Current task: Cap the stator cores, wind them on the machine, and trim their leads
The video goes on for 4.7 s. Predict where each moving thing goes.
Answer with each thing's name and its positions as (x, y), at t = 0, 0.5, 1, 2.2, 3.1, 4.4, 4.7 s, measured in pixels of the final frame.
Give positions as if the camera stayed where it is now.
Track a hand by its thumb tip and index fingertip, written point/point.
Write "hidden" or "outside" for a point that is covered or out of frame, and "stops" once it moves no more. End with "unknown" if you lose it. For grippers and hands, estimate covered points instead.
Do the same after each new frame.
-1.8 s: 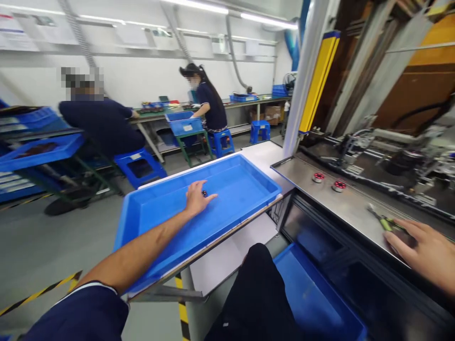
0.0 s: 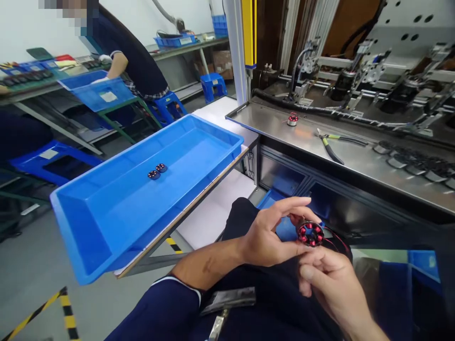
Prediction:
stator core with red windings: (310, 234) (313, 233) (320, 238) (316, 238) (317, 240) (329, 258) (329, 254)
left hand: (318, 254)/(313, 199) (317, 256)/(321, 207) (320, 262)/(324, 212) (327, 258)/(328, 228) (328, 262)/(332, 231) (345, 284)/(347, 258) (346, 303)/(345, 259)
right hand: (299, 272)/(299, 277) (330, 242)/(325, 256) (340, 265)/(347, 263) (334, 244)/(328, 248) (331, 251)/(333, 253) (334, 281)/(339, 264) (333, 278)/(334, 270)

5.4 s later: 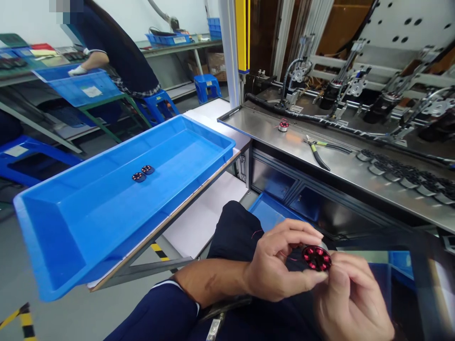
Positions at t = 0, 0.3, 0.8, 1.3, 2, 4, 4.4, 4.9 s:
stator core with red windings: (316, 259) (314, 249) (318, 252) (318, 250) (323, 255) (318, 239) (323, 259) (323, 247)
left hand: (330, 288)/(323, 245) (319, 269)/(325, 243) (302, 257)/(302, 248) (326, 287)/(317, 246) (320, 302)/(321, 266) (311, 259)/(321, 238) (317, 241)/(338, 281) (334, 279)/(329, 237)
right hand: (332, 265)/(328, 267) (328, 259)/(325, 261) (334, 254)/(331, 260) (332, 257)/(328, 263) (336, 262)/(331, 267) (346, 253)/(344, 253) (349, 266)/(346, 269) (354, 250)/(346, 260)

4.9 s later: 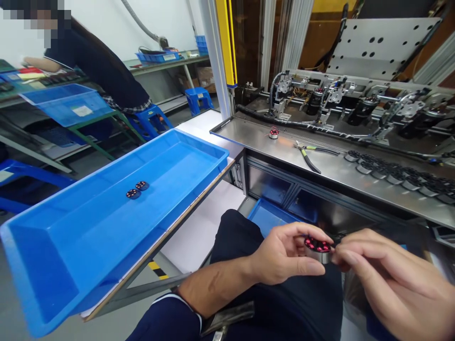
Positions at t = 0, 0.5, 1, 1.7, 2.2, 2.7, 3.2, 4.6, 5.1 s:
stator core with red windings: (317, 249) (308, 233) (320, 255) (316, 248) (314, 247) (311, 253) (288, 233) stops
green and black wire cutters: (308, 152) (308, 152) (308, 152) (308, 152) (308, 152) (308, 152) (308, 152) (312, 269) (310, 266)
left hand: (329, 281)/(323, 239) (314, 253)/(308, 226) (316, 290)/(315, 228) (328, 277)/(327, 238) (316, 259)/(330, 243) (317, 268)/(327, 252) (298, 253)/(298, 226) (300, 246)/(302, 224) (297, 244)/(299, 224)
right hand: (345, 250)/(339, 260) (315, 248)/(313, 270) (329, 268)/(302, 253) (331, 269)/(334, 269) (335, 270)/(334, 269) (334, 275)/(344, 258) (335, 170)/(335, 166) (308, 286)/(305, 253) (310, 284)/(306, 255)

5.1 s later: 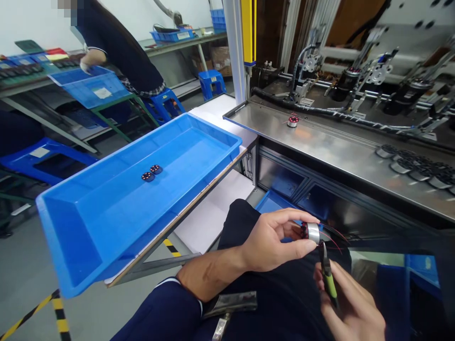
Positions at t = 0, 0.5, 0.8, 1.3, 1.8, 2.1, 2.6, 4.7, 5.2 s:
stator core with red windings: (310, 233) (311, 240) (311, 242) (314, 249) (313, 246) (313, 249) (316, 244) (165, 166) (165, 166)
green and black wire cutters: (327, 271) (327, 273) (327, 272) (328, 273) (338, 270) (339, 289) (336, 284) hidden (321, 139)
left hand: (319, 249)/(321, 226) (317, 245)/(322, 236) (318, 248)/(324, 241) (321, 257)/(327, 248) (322, 271)/(329, 239) (316, 261)/(333, 247) (315, 253)/(323, 247) (211, 135)/(204, 117) (300, 113)/(297, 112)
right hand: (323, 289)/(323, 259) (326, 288)/(327, 258) (326, 288)/(329, 260) (325, 285)/(328, 254) (337, 289)/(338, 254) (345, 321)/(337, 276) (342, 330)/(328, 277) unknown

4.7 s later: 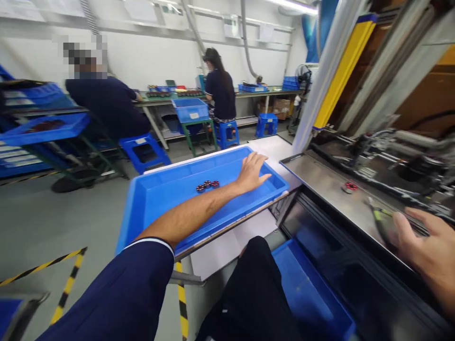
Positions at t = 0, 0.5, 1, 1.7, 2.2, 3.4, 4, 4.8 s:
stator core with red windings: (349, 188) (351, 187) (377, 283) outside outside outside outside outside
left hand: (269, 177)/(268, 162) (365, 185)/(361, 181) (388, 302)/(414, 261) outside outside outside outside outside

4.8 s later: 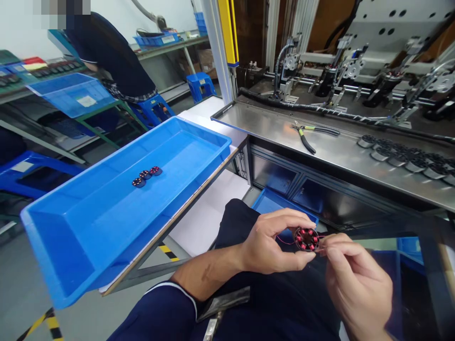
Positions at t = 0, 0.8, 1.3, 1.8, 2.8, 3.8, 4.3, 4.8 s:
stator core with red windings: (306, 240) (310, 246) (319, 255) (324, 254) (325, 238) (334, 253) (328, 251) (327, 254)
left hand: (317, 260)/(319, 230) (314, 264)/(327, 237) (330, 285)/(338, 253) (338, 287)/(341, 246) (314, 250)/(335, 239) (346, 285)/(338, 245) (337, 280)/(339, 242) (324, 265)/(333, 247)
right hand: (324, 249)/(327, 254) (326, 265)/(327, 270) (329, 278)/(331, 262) (338, 267)/(338, 275) (340, 249)/(339, 253) (340, 243)/(337, 258) (334, 240)/(331, 255) (347, 263)/(338, 262)

